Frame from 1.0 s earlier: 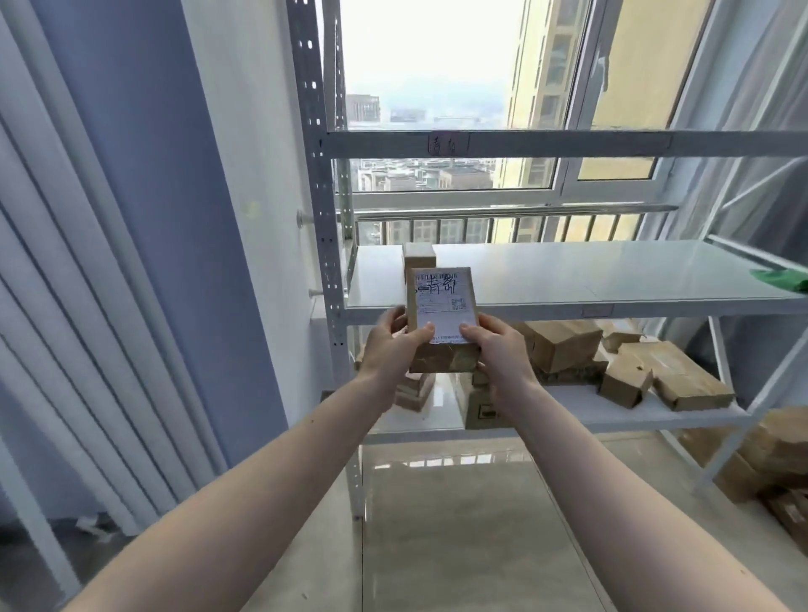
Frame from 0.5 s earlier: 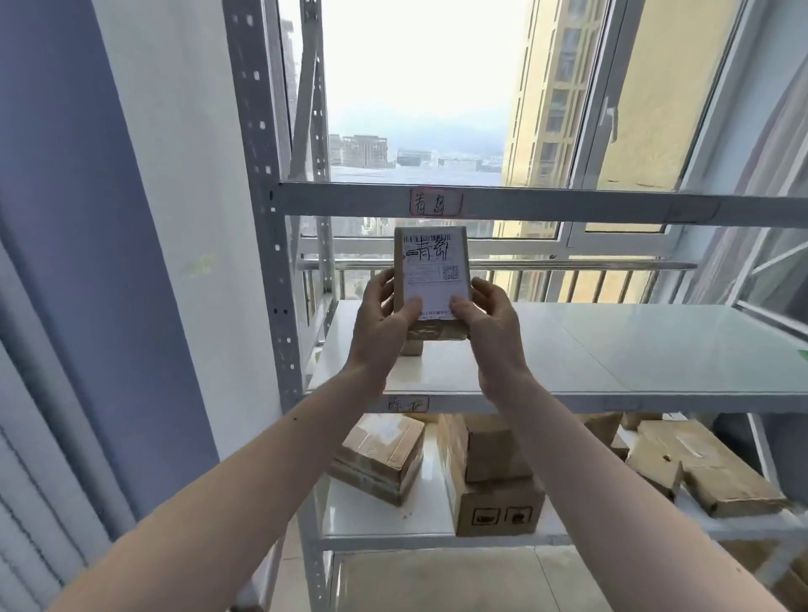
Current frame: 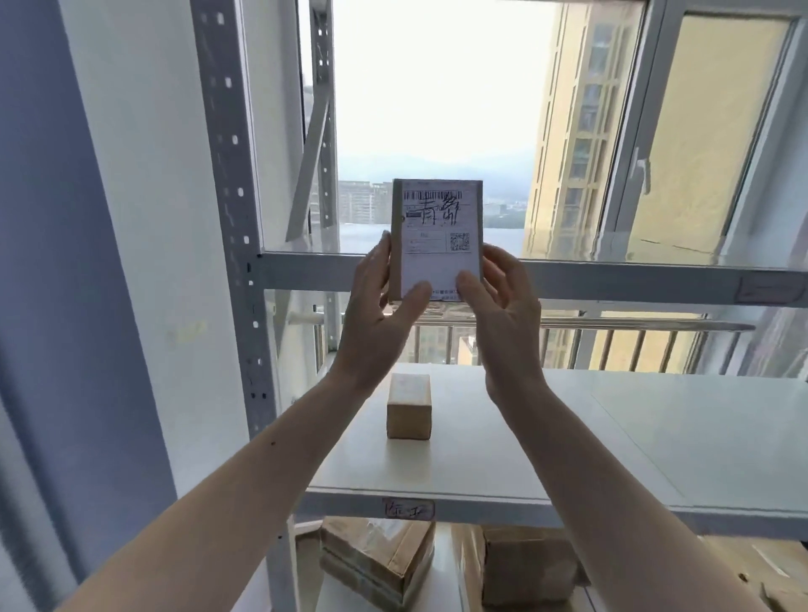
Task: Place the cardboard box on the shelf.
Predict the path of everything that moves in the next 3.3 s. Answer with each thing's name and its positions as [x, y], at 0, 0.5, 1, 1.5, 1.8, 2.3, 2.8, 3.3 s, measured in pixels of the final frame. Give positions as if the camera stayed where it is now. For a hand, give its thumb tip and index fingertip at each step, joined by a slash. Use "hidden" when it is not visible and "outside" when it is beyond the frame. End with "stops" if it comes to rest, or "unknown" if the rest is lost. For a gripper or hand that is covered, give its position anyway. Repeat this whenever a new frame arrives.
brown cardboard box with white shipping label: [437, 242] [432, 191] [435, 222] [433, 222] [432, 221] [425, 219] stops
left hand: [427, 282]/[402, 228] [425, 235]/[410, 172] [427, 226]/[417, 203] [429, 241]/[417, 216] [424, 235]/[415, 220] [419, 233]/[403, 219] stops
right hand: [458, 276]/[474, 246] [438, 223]/[457, 182] [447, 208]/[459, 201] [445, 223]/[480, 196] [447, 224]/[473, 196] [437, 224]/[455, 194] [436, 220]/[449, 205] [436, 222]/[447, 209]

